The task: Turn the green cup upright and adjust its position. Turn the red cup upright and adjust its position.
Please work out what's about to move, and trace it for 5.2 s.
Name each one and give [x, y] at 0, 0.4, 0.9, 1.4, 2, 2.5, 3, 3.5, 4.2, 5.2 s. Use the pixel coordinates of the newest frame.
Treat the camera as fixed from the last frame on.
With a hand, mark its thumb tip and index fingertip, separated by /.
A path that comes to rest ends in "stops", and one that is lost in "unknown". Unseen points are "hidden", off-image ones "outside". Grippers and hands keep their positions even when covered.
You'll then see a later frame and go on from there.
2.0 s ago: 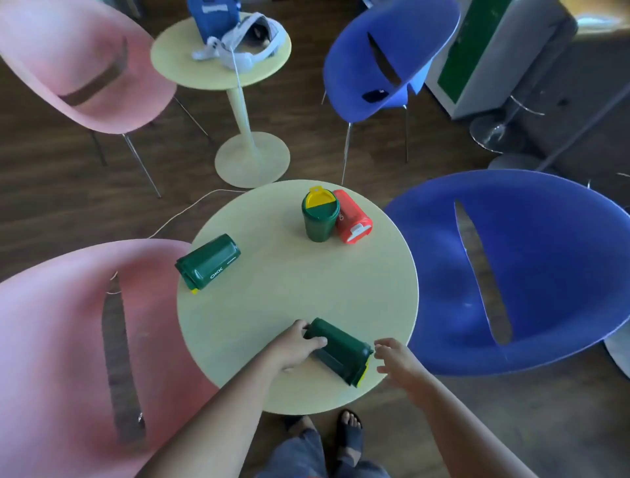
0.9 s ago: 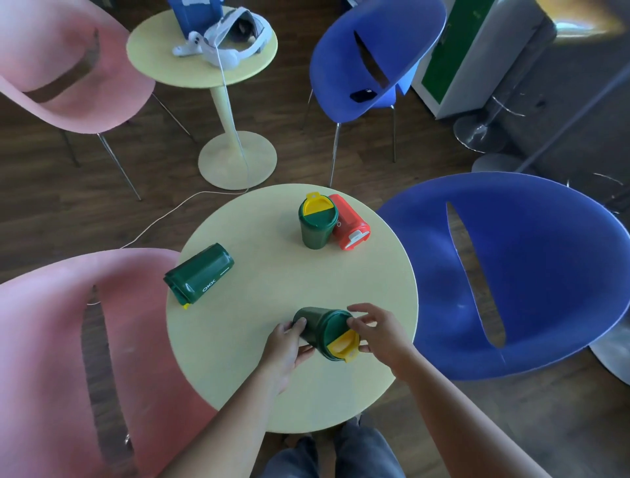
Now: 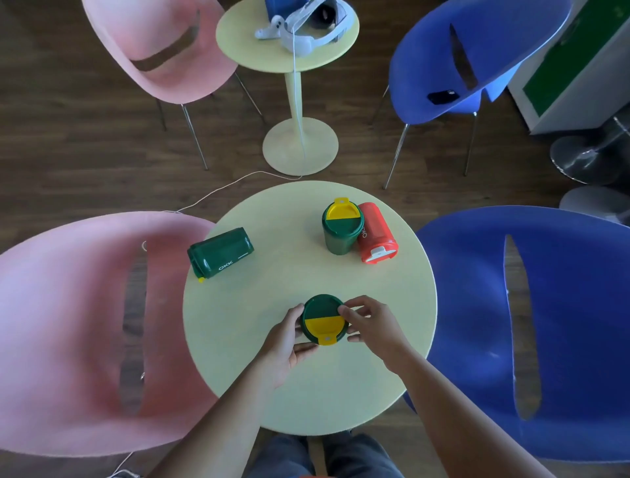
green cup with yellow lid flap: [342, 227] [342, 227] [342, 226] [341, 230] [346, 274] [351, 279] [356, 281] stops
red cup with white lid flap: [375, 234] [375, 234] [375, 234] [375, 234] [375, 234] [375, 234] [375, 234] [376, 231] [351, 208] [318, 256]
left hand: [304, 308]/[315, 316] [295, 285]/[291, 288] [337, 214]/[322, 207] [333, 221]/[327, 213] [333, 263]/[340, 252] [338, 260]/[351, 255] [346, 261]/[361, 258] [374, 226]/[359, 209] [363, 204]/[353, 186] [315, 243]/[307, 237]
right hand: [340, 307]/[341, 309] [354, 293]/[353, 297] [369, 222]/[361, 214] [357, 226]/[350, 227] [360, 280]/[368, 280] [363, 288]/[371, 291] [365, 294]/[373, 300] [411, 256]/[407, 251] [366, 206]/[371, 221] [334, 243]/[335, 249]

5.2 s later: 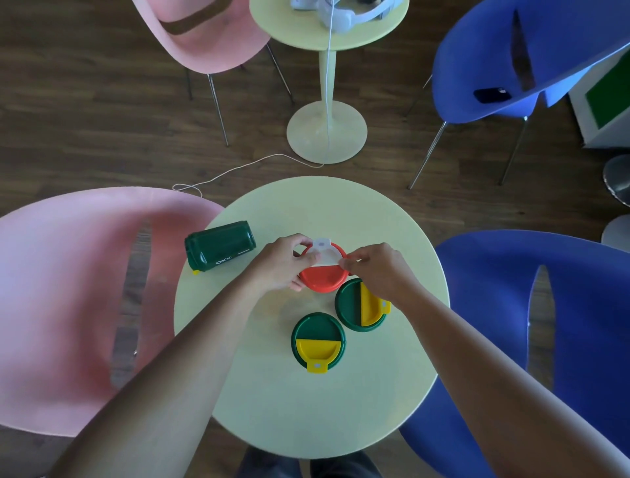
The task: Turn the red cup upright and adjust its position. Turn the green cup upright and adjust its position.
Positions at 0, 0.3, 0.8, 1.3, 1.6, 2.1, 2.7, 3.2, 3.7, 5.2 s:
green cup with yellow lid flap: [318, 341] [318, 341] [318, 341] [318, 341] [318, 341] [318, 341] [318, 341] [321, 336] [321, 334] [324, 330]
green cup with yellow lid flap: [219, 245] [219, 245] [219, 245] [222, 243] [229, 245] [242, 253] [266, 268] [287, 298] stops
left hand: [320, 255]/[313, 245] [317, 257]/[310, 248] [312, 253]/[304, 248] [202, 232]/[194, 222] [190, 239]/[192, 253] [204, 247]/[203, 232] [249, 301]/[255, 242] [268, 335]/[287, 280] [287, 335]/[284, 273] [289, 339]/[291, 275]
right hand: [341, 258]/[342, 263] [339, 265]/[341, 267] [342, 254]/[348, 251] [238, 224]/[244, 218] [225, 237]/[249, 222] [241, 257]/[250, 257] [265, 307]/[266, 299] [327, 346]/[356, 314] [334, 342]/[358, 316] [361, 341]/[399, 324]

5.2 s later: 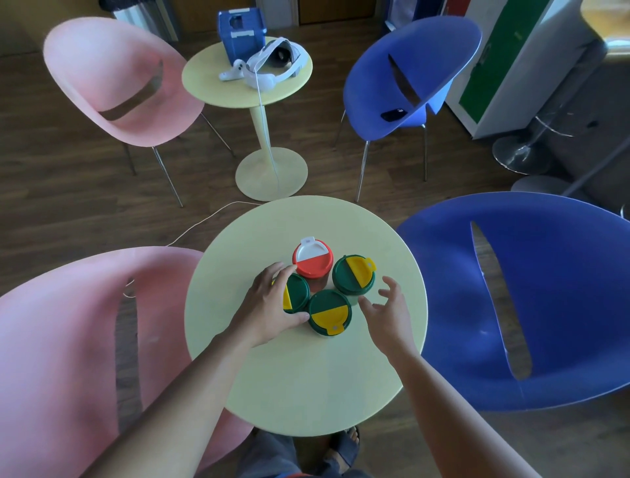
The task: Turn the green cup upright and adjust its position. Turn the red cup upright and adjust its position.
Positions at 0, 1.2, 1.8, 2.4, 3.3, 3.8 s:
left hand: [306, 313]/[292, 264] outside outside unknown
right hand: [362, 295]/[384, 276] outside unknown

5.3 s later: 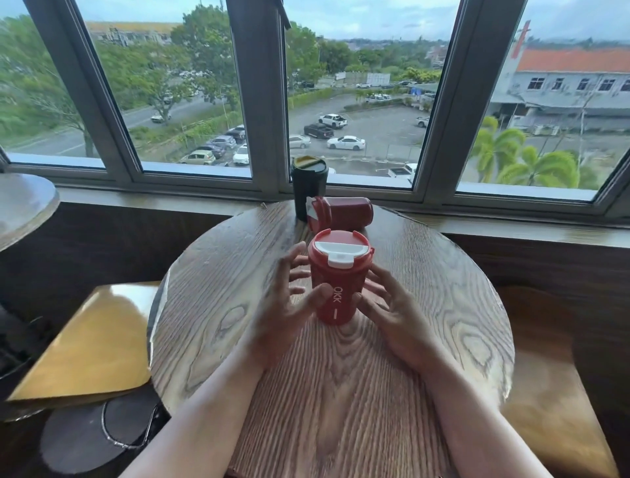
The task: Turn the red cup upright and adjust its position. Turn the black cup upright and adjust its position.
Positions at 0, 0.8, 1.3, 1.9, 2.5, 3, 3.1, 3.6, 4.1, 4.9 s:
red cup with white lid flap: [341, 214] [338, 215] [354, 210] [375, 237] [371, 242] [375, 240] stops
black-green cup with yellow lid flap: [309, 187] [309, 187] [309, 187] [309, 187] [309, 187] [309, 187] [309, 187] [309, 187] [311, 190] [317, 223]
left hand: [327, 285]/[307, 248] [316, 207]/[313, 215] [341, 204]/[339, 188] [362, 204]/[370, 198] [358, 206]/[367, 202] [364, 202]/[368, 204] [363, 195]/[366, 198] [315, 138]/[311, 139] [306, 163]/[302, 172] [311, 194]/[309, 202]
right hand: [355, 297]/[359, 263] [365, 225]/[374, 204] [367, 227]/[377, 205] [383, 257]/[385, 251] [373, 264]/[389, 258] [388, 257]/[394, 254] [402, 253]/[403, 251] [365, 155]/[363, 160] [327, 174]/[327, 182] [352, 194]/[338, 192]

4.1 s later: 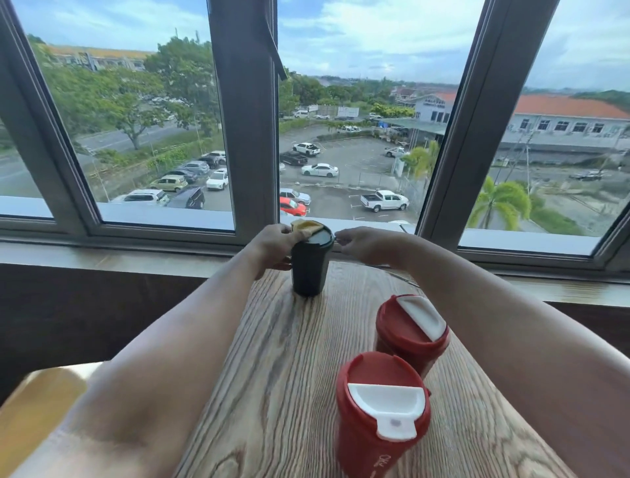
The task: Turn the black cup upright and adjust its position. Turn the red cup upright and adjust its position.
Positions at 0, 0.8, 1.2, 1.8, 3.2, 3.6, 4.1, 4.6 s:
red cup with white lid flap: [380, 416] [380, 416] [380, 416] [380, 416] [402, 421] [410, 430] outside hidden
black-green cup with yellow lid flap: [311, 258] [333, 317] [342, 323] [345, 323] [340, 317] [340, 317] [340, 317] hidden
left hand: [309, 232]/[302, 241] [324, 284]/[321, 295] [333, 303]/[333, 301] [342, 304]/[332, 295] [393, 431]/[345, 343] [374, 429]/[332, 347] [156, 471]/[153, 380] outside
right hand: [336, 249]/[334, 255] [380, 290]/[360, 284] [416, 309]/[410, 295] [419, 304]/[413, 292] [415, 425]/[413, 372] [431, 431]/[430, 389] outside/[232, 442] outside

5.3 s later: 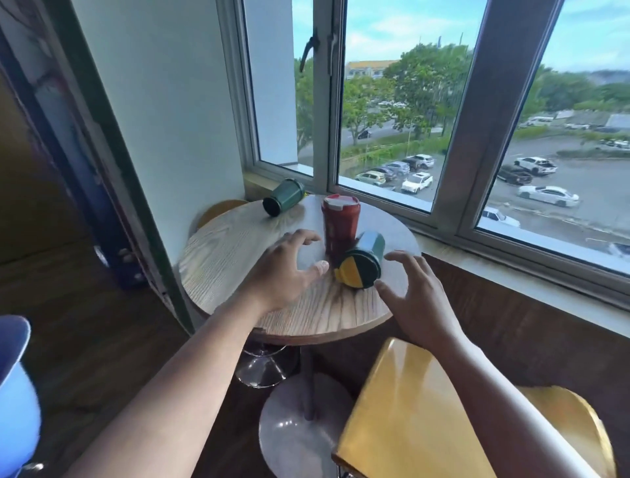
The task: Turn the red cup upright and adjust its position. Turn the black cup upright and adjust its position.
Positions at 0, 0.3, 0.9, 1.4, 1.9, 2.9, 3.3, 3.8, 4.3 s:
red cup with white lid flap: [341, 227] [341, 227] [338, 223] [325, 219] [276, 230] [271, 225] stops
black-green cup with yellow lid flap: [361, 260] [361, 260] [361, 260] [361, 260] [361, 260] [361, 260] [367, 257] [349, 183] [330, 209]
left hand: [324, 261]/[318, 236] [322, 229]/[317, 209] [328, 214]/[330, 190] [315, 212]/[316, 193] [259, 219]/[270, 195] [351, 258]/[366, 232] [356, 259]/[359, 239] [340, 164]/[340, 172] [327, 182]/[325, 191]
right hand: [376, 281]/[383, 255] [360, 242]/[368, 226] [350, 236]/[360, 226] [322, 215]/[332, 203] [278, 222]/[289, 210] [370, 275]/[385, 266] [368, 268]/[375, 259] [334, 185]/[357, 167] [320, 205]/[340, 193]

